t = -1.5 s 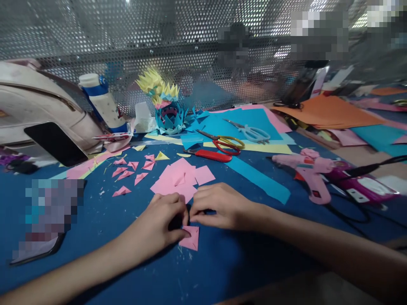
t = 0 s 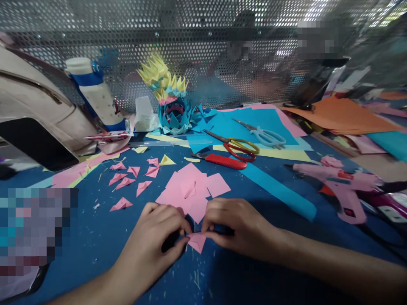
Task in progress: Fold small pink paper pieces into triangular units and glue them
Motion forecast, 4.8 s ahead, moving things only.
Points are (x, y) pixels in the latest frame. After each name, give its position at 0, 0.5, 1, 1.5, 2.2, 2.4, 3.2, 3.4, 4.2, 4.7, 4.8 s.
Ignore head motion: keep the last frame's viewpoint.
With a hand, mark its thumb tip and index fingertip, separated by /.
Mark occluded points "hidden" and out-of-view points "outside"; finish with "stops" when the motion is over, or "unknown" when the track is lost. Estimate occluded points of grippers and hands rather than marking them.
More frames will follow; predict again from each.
left hand: (187, 230)/(191, 237) (191, 239)/(199, 243) (197, 242)/(200, 246) (192, 279)/(200, 260) (194, 231)/(195, 239) (193, 233)/(192, 239) (195, 239)/(203, 245) (198, 243)/(202, 247) (202, 247)/(202, 253) stops
right hand: (205, 229)/(206, 233) (210, 237)/(204, 243) (211, 237)/(204, 242) (216, 245)/(219, 238) (205, 237)/(205, 231) (203, 228)/(205, 229) (212, 240)/(207, 239) stops

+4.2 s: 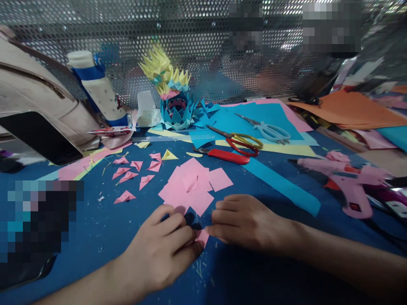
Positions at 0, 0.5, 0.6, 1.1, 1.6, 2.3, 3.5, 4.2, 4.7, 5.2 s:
left hand: (205, 238)/(205, 243) (204, 238)/(205, 244) (205, 237)/(205, 244) (200, 276)/(207, 255) (203, 276)/(206, 253) (206, 249)/(207, 237) (198, 226)/(196, 237) (187, 255)/(203, 247) (187, 252)/(201, 241) (188, 256)/(198, 242)
right hand: (216, 229)/(210, 233) (215, 229)/(211, 233) (215, 229)/(211, 233) (223, 235)/(227, 235) (214, 251)/(192, 237) (217, 252)/(209, 232) (206, 234)/(205, 237) (210, 232)/(209, 238) (207, 233)/(205, 238) (203, 232)/(205, 240)

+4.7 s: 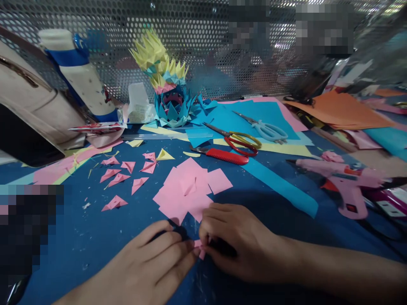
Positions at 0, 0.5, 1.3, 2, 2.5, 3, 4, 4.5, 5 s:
left hand: (186, 269)/(202, 252) (188, 273)/(197, 253) (184, 288)/(199, 257) (186, 280)/(198, 257) (184, 273)/(199, 255) (185, 270)/(198, 254) (190, 262)/(202, 248) (190, 270)/(204, 248) (188, 248)/(206, 245)
right hand: (207, 243)/(206, 248) (202, 242)/(205, 250) (201, 243)/(202, 244) (205, 244)/(207, 248) (207, 248)/(200, 244) (206, 249)/(199, 245) (213, 255)/(216, 257) (217, 268)/(210, 253) (215, 251)/(223, 254)

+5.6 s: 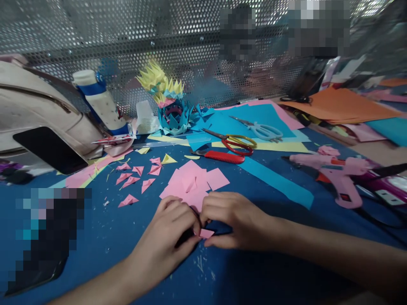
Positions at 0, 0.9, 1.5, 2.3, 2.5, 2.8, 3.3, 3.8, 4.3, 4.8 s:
small pink folded paper piece: (206, 233) (150, 182) (154, 197) stops
left hand: (200, 230)/(199, 237) (153, 181)/(151, 180) (146, 182)/(150, 176) (136, 184)/(137, 191) (141, 190)/(146, 192) (145, 195)/(149, 202) (136, 176)/(144, 170) (131, 174)/(139, 170) (124, 169)/(131, 168) (122, 168)/(129, 163)
right hand: (203, 243)/(207, 229) (209, 216)/(198, 212) (212, 217)/(196, 215) (212, 220)/(197, 222) (212, 221)/(197, 223) (212, 221)/(197, 223) (212, 221)/(197, 223) (212, 221)/(198, 225) (213, 221)/(200, 227) (213, 221)/(201, 227)

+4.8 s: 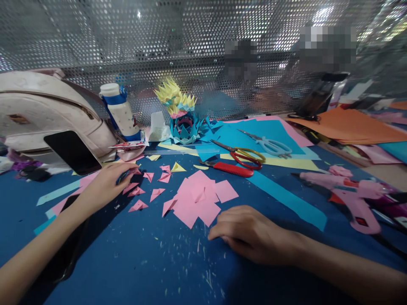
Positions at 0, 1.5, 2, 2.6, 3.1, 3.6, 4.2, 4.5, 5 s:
small pink creased paper piece: (199, 195) (199, 195) (201, 196) (206, 211) (223, 231) (221, 225) (220, 226) stops
left hand: (135, 173)/(140, 169) (162, 188)/(169, 167) (203, 206)/(210, 189) (214, 204)/(206, 212) (231, 241)/(220, 236) (215, 232)/(220, 231) (215, 233)/(224, 222) (219, 222)/(211, 231) (225, 222)/(209, 235)
right hand: (223, 235)/(210, 240) (223, 236)/(211, 243) (224, 235)/(212, 244) (223, 216)/(213, 215) (221, 233)/(222, 233) (223, 225)/(226, 227) (222, 223)/(223, 227) (219, 225)/(224, 230) (217, 231)/(233, 235)

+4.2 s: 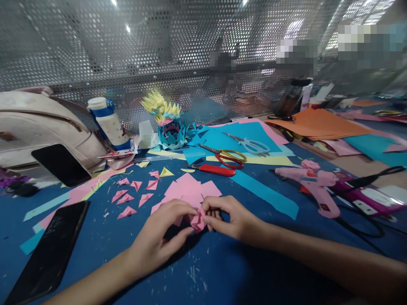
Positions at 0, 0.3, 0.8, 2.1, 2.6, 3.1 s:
small pink creased paper piece: (198, 220) (197, 221) (198, 223) (195, 225) (197, 234) (194, 233)
left hand: (194, 227)/(200, 216) (199, 217)/(193, 227) (202, 216)/(191, 230) (196, 220)/(198, 218) (190, 231)/(195, 222) (187, 227)/(187, 234)
right hand: (201, 219)/(204, 222) (199, 220)/(205, 225) (198, 226)/(213, 228) (199, 221)/(204, 225) (206, 225)/(210, 234) (196, 224)/(198, 227)

